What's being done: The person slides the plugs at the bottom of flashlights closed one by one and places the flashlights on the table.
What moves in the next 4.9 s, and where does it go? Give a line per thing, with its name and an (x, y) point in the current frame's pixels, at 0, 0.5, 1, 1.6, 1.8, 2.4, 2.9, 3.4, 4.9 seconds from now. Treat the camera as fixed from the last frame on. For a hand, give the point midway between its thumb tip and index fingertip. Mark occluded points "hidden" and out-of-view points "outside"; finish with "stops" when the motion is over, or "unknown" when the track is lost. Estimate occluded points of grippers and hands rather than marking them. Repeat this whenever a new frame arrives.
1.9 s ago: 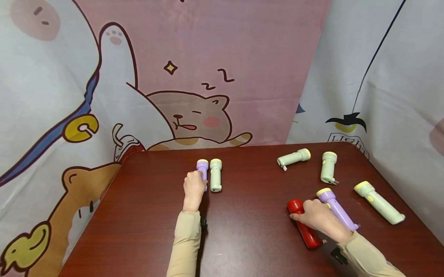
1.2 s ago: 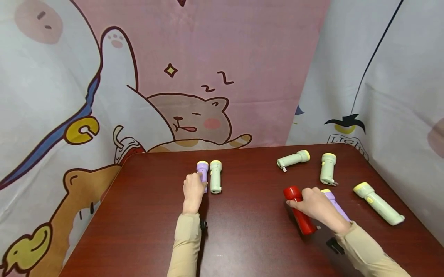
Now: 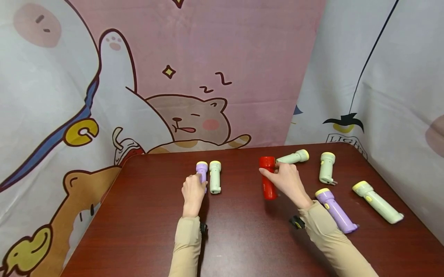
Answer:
red flashlight: (268, 178) (258, 169) (254, 167) stops
left hand: (206, 181) (211, 175) (231, 173) (250, 176) stops
right hand: (269, 172) (260, 163) (257, 161) (257, 158) (257, 158) (256, 159) stops

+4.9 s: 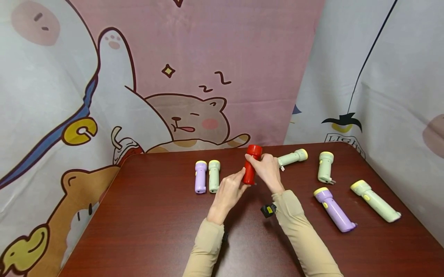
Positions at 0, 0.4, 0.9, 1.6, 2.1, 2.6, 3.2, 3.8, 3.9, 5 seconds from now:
red flashlight: (251, 165) (251, 165) (251, 165) (252, 165) (251, 165) (251, 166) (249, 166) (243, 165) (241, 166) (228, 175)
left hand: (250, 178) (250, 178) (250, 178) (250, 178) (248, 177) (248, 177) (248, 179) (235, 175) (227, 172) (217, 179)
right hand: (254, 160) (254, 161) (253, 161) (254, 161) (253, 162) (253, 162) (251, 163) (243, 162) (243, 163) (228, 170)

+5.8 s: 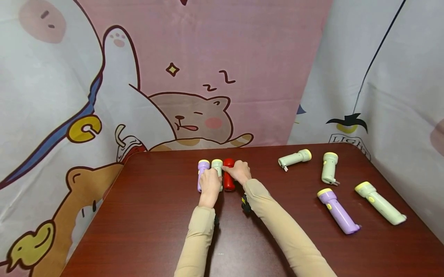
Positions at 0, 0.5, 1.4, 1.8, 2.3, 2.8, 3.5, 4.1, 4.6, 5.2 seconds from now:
pale green flashlight: (295, 158) (295, 158) (295, 158) (295, 158) (294, 158) (293, 158) (290, 154) (282, 154) (275, 154) (263, 156)
left hand: (220, 179) (220, 179) (220, 179) (220, 179) (220, 179) (220, 179) (221, 178) (222, 174) (234, 168) (254, 170)
right hand: (229, 171) (233, 171) (292, 149) (303, 153) (303, 157) (303, 156) (297, 152) (287, 153) (279, 151) (267, 152)

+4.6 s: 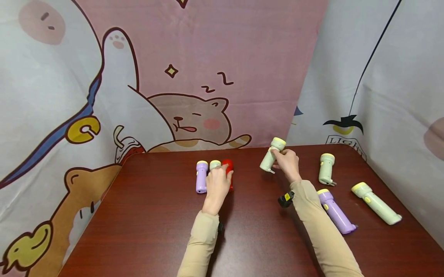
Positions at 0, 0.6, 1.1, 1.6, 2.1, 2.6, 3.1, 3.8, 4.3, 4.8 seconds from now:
pale green flashlight: (273, 155) (261, 156) (256, 158) (255, 158) (253, 160) stops
left hand: (232, 168) (252, 170) (254, 171) (254, 171) (253, 172) (251, 172) (250, 172) stops
right hand: (277, 152) (265, 153) (259, 155) (258, 155) (257, 156) stops

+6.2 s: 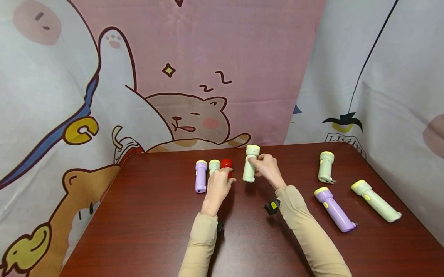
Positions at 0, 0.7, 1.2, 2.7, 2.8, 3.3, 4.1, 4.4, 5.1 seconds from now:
pale green flashlight: (250, 163) (244, 168) (239, 173) stops
left hand: (237, 174) (230, 180) stops
right hand: (253, 160) (246, 167) (241, 171) (246, 168) (249, 167) (274, 169) (324, 190) (329, 200) (327, 204)

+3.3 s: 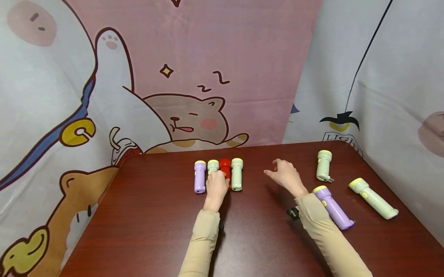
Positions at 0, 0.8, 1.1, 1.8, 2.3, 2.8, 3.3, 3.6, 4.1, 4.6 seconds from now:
purple flashlight: (333, 208) (333, 208) (332, 207) (330, 207) (326, 202) (315, 191) (301, 182) (292, 177) (282, 172) (270, 167)
right hand: (272, 168) (322, 188) (327, 198) (326, 202) (323, 195) (315, 186) (302, 178) (294, 175) (282, 169) (271, 163)

